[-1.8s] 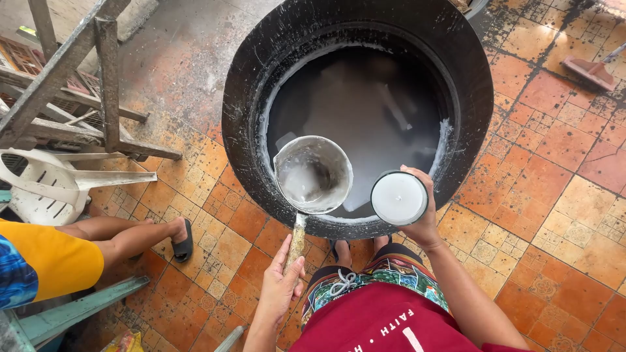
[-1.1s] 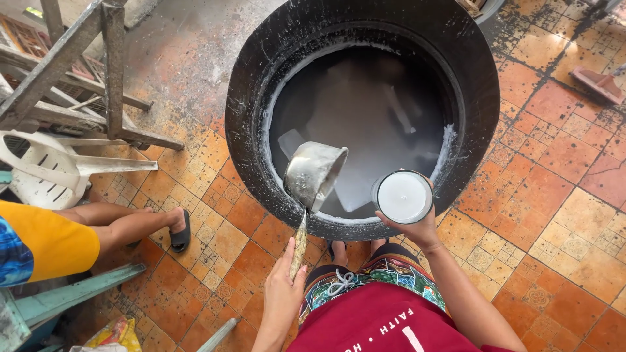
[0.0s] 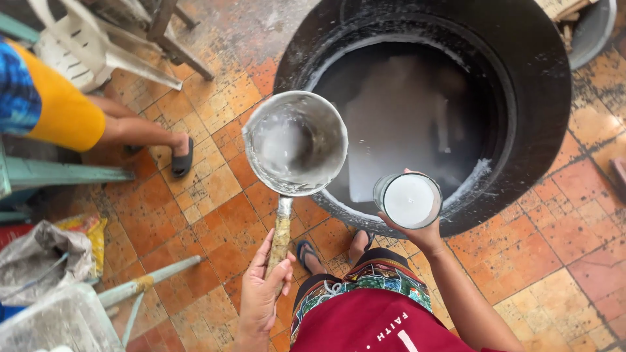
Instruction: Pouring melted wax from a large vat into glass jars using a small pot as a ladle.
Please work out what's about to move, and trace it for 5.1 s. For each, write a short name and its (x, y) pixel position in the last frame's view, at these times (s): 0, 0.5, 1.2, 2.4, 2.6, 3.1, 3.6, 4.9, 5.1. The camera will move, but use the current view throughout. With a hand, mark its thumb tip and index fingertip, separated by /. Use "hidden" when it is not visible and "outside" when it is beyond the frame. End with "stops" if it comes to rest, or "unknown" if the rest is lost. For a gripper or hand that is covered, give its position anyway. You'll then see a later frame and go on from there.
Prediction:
small metal pot with handle: (294, 145) (140, 293) outside outside outside outside outside outside outside
glass jar white candle: (409, 199) (249, 308) outside outside outside outside outside outside outside
left hand: (288, 264)/(271, 231) outside outside outside outside outside outside outside outside
right hand: (382, 216)/(409, 175) (233, 331)/(234, 280) outside outside outside outside outside outside outside

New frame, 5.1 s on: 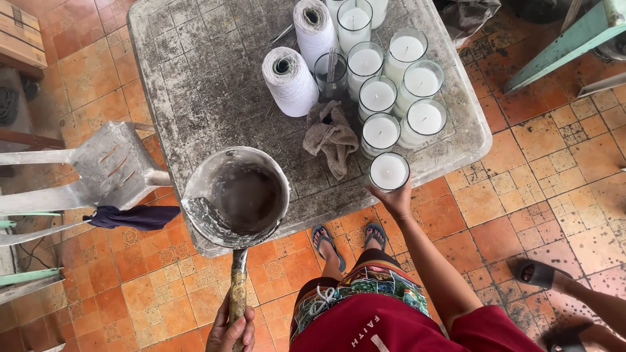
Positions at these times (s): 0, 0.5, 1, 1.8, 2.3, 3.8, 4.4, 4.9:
small metal pot with handle: (237, 198) (241, 195) (242, 192) (242, 186) (240, 165) hidden hidden hidden
glass jar white candle: (389, 171) (389, 167) (389, 160) (384, 152) (382, 153) hidden hidden (379, 158)
glass jar white candle: (377, 11) (377, 11) (377, 11) (377, 11) (377, 11) outside outside (374, 104)
left hand: (242, 320)/(234, 290) (247, 317)/(239, 287) (248, 312)/(239, 283) (243, 304)/(237, 276) (227, 280)/(225, 253) unknown
right hand: (369, 187)/(401, 161) (369, 184)/(400, 158) (370, 176)/(399, 150) (364, 167)/(398, 143) (360, 173)/(398, 147) (371, 0)/outside outside (356, 120)/(395, 58)

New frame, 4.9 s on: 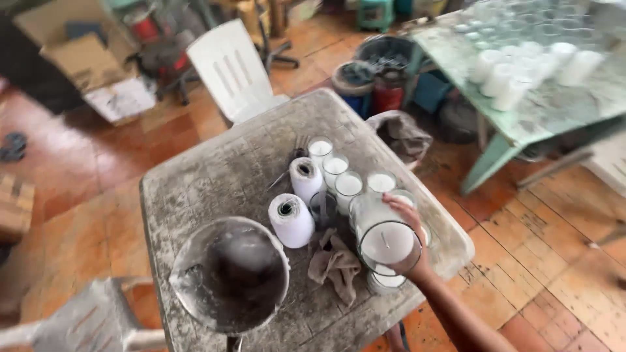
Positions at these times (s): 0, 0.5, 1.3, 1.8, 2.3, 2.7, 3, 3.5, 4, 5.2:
small metal pot with handle: hidden hidden (232, 312) (231, 304) (231, 302) (228, 300) (216, 301) (208, 292) (357, 296) outside
glass jar white candle: (385, 238) outside (239, 351) (242, 351) (250, 346) (253, 342) outside outside outside hidden
right hand: (374, 251)/(392, 205) outside outside/(319, 305) (312, 350)/(316, 322) (314, 348)/(319, 318) outside/(324, 297) outside/(309, 311) outside/(319, 338) outside unknown

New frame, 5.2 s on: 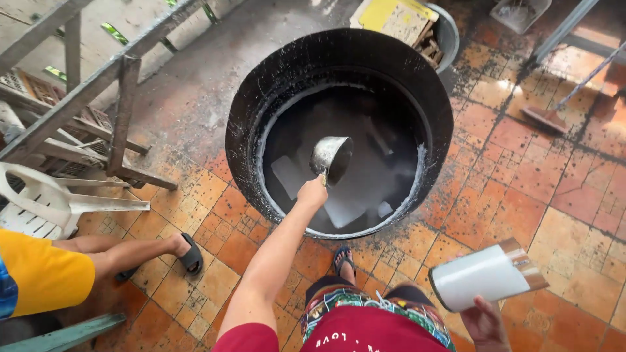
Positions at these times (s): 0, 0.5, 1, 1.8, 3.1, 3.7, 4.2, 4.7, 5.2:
small metal pot with handle: (332, 160) (328, 156) (331, 152) (331, 122) (323, 99) (337, 95) (347, 90) (355, 88) (342, 89)
glass jar white candle: (485, 276) (450, 206) (445, 174) (409, 157) (367, 158) (376, 156) (381, 155) (387, 155) (395, 165)
left hand: (320, 188)/(321, 176) (317, 188)/(320, 173) (325, 184)/(323, 173) (298, 213)/(292, 189) (297, 262)/(275, 219) (307, 260)/(285, 219) (314, 259)/(293, 217) (318, 256)/(296, 214) (306, 243)/(297, 205)
right hand: (477, 295)/(479, 259) (450, 223)/(434, 190) (428, 197)/(435, 167) (390, 182)/(415, 145) (350, 184)/(368, 137) (359, 183)/(379, 138) (364, 181)/(383, 135) (370, 183)/(388, 138) (378, 188)/(398, 147)

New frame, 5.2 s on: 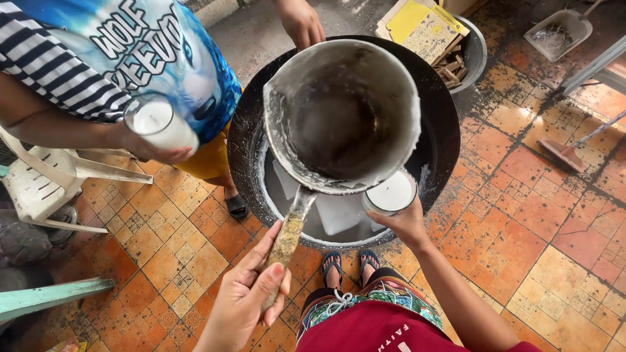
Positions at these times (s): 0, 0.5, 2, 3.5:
small metal pot with handle: (342, 115) (312, 161) (321, 175) (241, 207)
glass jar white candle: (390, 192) (390, 201) (386, 197) (356, 200)
left hand: (280, 267)/(280, 224) (289, 241)/(281, 218) (298, 256)/(291, 236) (263, 319)/(263, 299)
right hand: (369, 213)/(397, 174) (372, 223)/(400, 187) (365, 216)/(387, 180) (343, 229)/(357, 181)

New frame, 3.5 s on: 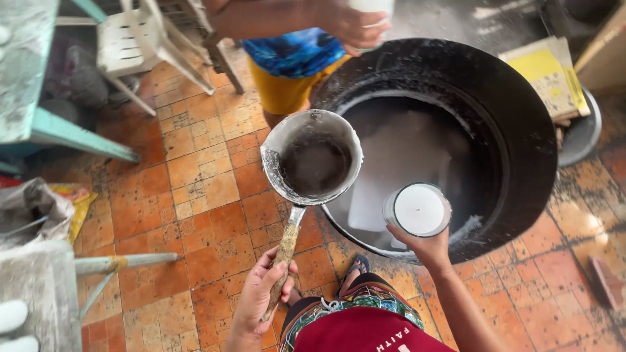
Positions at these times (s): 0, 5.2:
small metal pot with handle: (312, 157) outside
glass jar white candle: (419, 210) outside
left hand: (283, 264)/(287, 247) outside
right hand: (392, 229)/(429, 193) outside

